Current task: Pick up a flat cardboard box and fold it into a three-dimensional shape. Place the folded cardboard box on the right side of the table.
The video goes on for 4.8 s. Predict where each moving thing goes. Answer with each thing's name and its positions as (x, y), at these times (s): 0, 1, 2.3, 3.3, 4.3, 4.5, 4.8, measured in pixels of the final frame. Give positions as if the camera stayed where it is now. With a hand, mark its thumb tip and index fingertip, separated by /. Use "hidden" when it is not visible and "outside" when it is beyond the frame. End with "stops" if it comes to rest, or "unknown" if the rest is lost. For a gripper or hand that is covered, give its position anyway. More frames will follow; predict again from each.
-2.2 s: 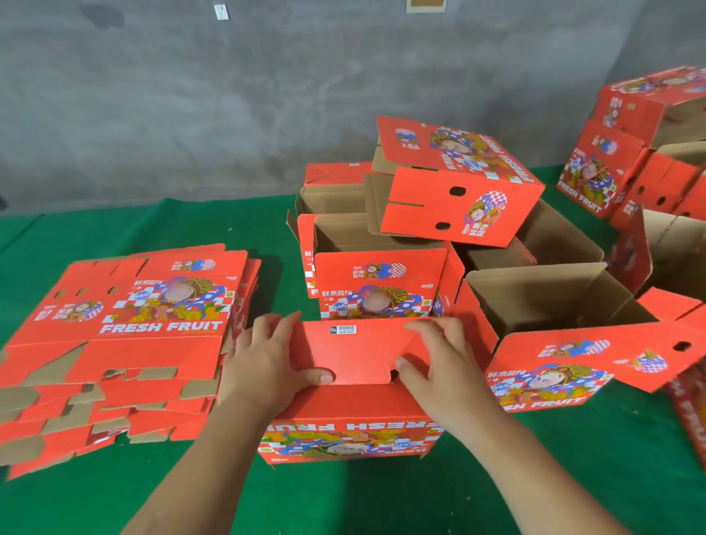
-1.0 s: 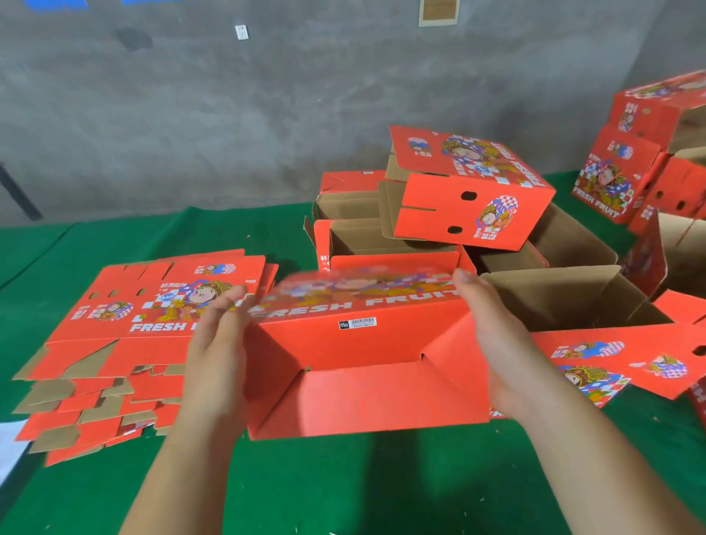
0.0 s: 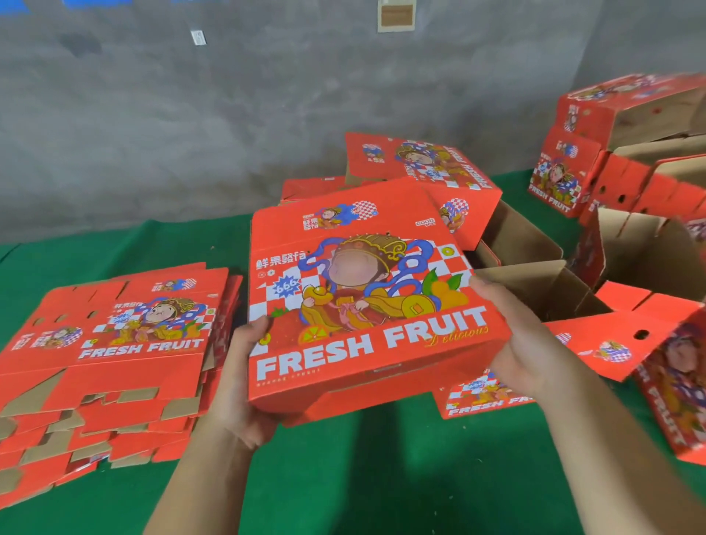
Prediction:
red fresh fruit cardboard box: (370, 298) (541, 252) (509, 250) stops
red fresh fruit cardboard box: (113, 336) (113, 336) (5, 329) (105, 328) (181, 380) (220, 346) (244, 341)
left hand: (268, 321)/(303, 335) (462, 328)/(464, 310) (130, 407)/(141, 391) (143, 404)/(126, 358) (223, 349)/(230, 370) (217, 327)/(231, 313) (245, 330)/(236, 294)
right hand: (466, 285)/(440, 288) (471, 317)/(536, 287) (162, 384)/(161, 387) (271, 352)/(280, 329) (249, 412)/(263, 353) (303, 355)/(306, 313) (346, 332)/(322, 301)

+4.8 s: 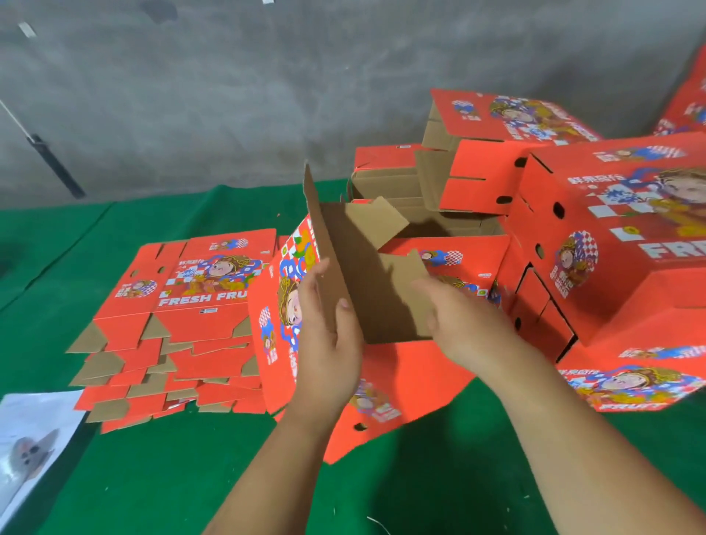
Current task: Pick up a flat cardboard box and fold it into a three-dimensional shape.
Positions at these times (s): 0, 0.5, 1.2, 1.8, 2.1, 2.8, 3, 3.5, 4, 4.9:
red fresh fruit cardboard box: (359, 320) (383, 322) (417, 326) (416, 334) (418, 330) (411, 336) (411, 340) (403, 340) (402, 339) (398, 334)
left hand: (340, 304)/(333, 266) (358, 315)/(339, 291) (279, 288)/(309, 297) (328, 322)/(346, 328) (319, 324)/(323, 323) (323, 318)/(317, 353) (324, 326)/(324, 346) (325, 330)/(310, 292) (328, 309)/(339, 312) (317, 350)/(338, 313)
right hand: (437, 315)/(411, 279) (452, 277)/(412, 266) (488, 259)/(445, 268) (438, 308)/(435, 271) (462, 298)/(453, 278) (473, 310)/(494, 294) (474, 333)/(476, 282) (438, 325)/(462, 275) (415, 354)/(413, 316) (374, 321)/(393, 265)

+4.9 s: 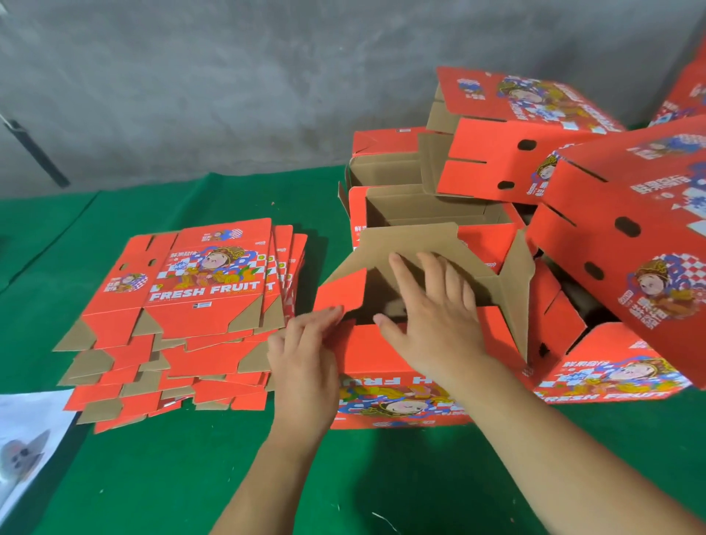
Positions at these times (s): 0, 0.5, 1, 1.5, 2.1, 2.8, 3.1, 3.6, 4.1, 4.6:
red fresh fruit cardboard box: (414, 336) (410, 341) (407, 338) (407, 342) (422, 379) (411, 376) (390, 357) (440, 367) (496, 415) (639, 451)
left hand: (319, 348)/(341, 309) (353, 299)/(337, 291) (347, 283)/(326, 258) (315, 261)/(328, 294) (398, 349)/(368, 291) (306, 320)/(315, 307) (290, 344)/(286, 306) (365, 392)/(354, 359) (410, 454)/(405, 386) (543, 466)/(556, 406)
right hand: (378, 317)/(398, 257) (463, 326)/(501, 263) (500, 340)/(491, 289) (484, 318)/(482, 337) (440, 347)/(466, 283) (494, 274)/(481, 291) (469, 372)/(473, 314) (505, 425)/(518, 398) (591, 478)/(619, 438) outside

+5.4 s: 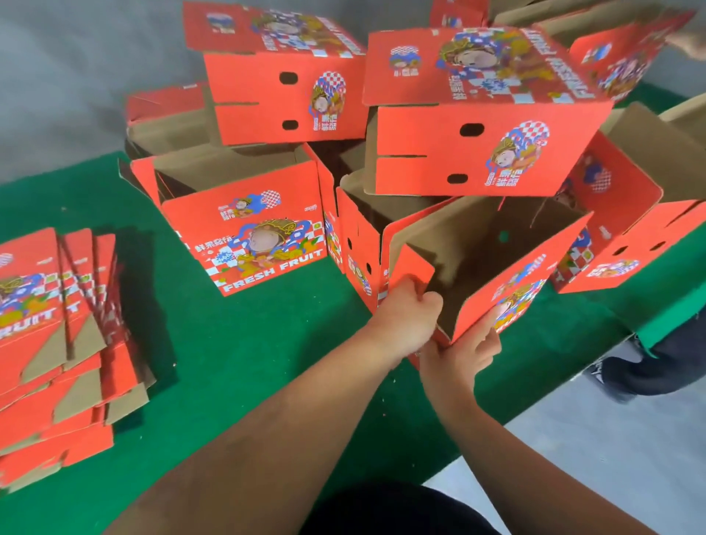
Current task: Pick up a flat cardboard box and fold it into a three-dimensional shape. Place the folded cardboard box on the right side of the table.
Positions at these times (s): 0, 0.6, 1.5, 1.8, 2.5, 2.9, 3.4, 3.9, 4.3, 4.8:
red fresh fruit cardboard box: (485, 270) (526, 242) (415, 290) stops
red fresh fruit cardboard box: (29, 309) (29, 309) (29, 309) (29, 309) outside outside outside (18, 373) outside outside
left hand: (437, 294)/(431, 297) (453, 319)/(450, 283) (189, 346)/(183, 335) (135, 365)/(112, 336) (125, 363)/(112, 325) (118, 333)/(124, 323) (118, 352)/(125, 340) (12, 334)/outside outside outside
right hand: (430, 341)/(499, 311) (483, 297)/(525, 299) (185, 343)/(177, 358) (185, 375)/(180, 344) (232, 369)/(229, 358) (216, 357)/(212, 336) (200, 318)/(188, 319) (265, 275)/(231, 288) (263, 239)/(234, 250) (236, 215)/(209, 231)

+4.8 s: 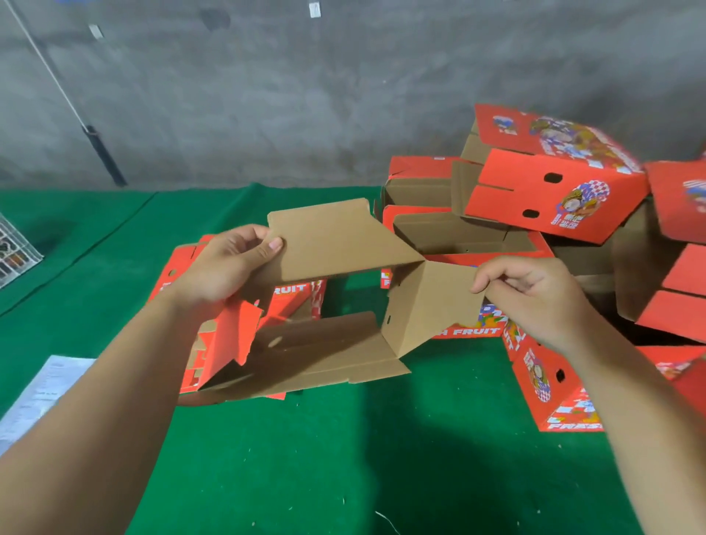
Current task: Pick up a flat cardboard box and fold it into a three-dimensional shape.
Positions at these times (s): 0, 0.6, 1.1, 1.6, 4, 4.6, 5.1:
red fresh fruit cardboard box: (325, 300) (314, 306) (333, 307) (340, 327) (328, 352) (334, 358) (336, 346)
left hand: (278, 240)/(280, 250) (285, 238)/(279, 245) (312, 246)/(308, 254) (286, 263)/(288, 271) (282, 315)/(271, 298) (304, 338)/(312, 305) (333, 301)/(328, 264)
right hand: (486, 284)/(471, 291) (532, 288)/(526, 285) (414, 349)/(446, 314) (414, 355)/(416, 339) (501, 380)/(483, 360) (455, 381)/(475, 313) (437, 392)/(412, 351)

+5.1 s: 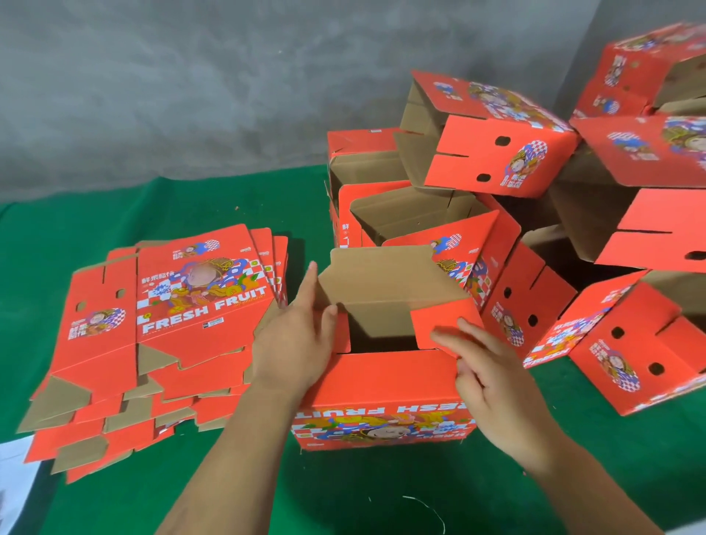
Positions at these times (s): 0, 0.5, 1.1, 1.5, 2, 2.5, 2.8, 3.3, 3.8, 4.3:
red fresh fruit cardboard box: (386, 353) (393, 368) (418, 395) (434, 437) (417, 362) (506, 355) (504, 359) (521, 381) (510, 402) (588, 381)
left hand: (333, 300)/(315, 259) (358, 347)/(330, 302) (306, 326)/(319, 320) (353, 393)/(348, 377) (369, 377)/(318, 334) (425, 429)/(406, 344) (493, 426)/(411, 335) (477, 484)/(432, 374) (455, 502)/(418, 395) (518, 467)/(508, 376)
right hand: (462, 368)/(432, 334) (418, 338)/(446, 288) (499, 294)/(478, 305) (507, 356)/(502, 374) (490, 440)/(517, 362) (523, 399)/(615, 375) (443, 460)/(532, 425) (422, 492)/(531, 437) (414, 500)/(524, 456) (509, 474)/(546, 441)

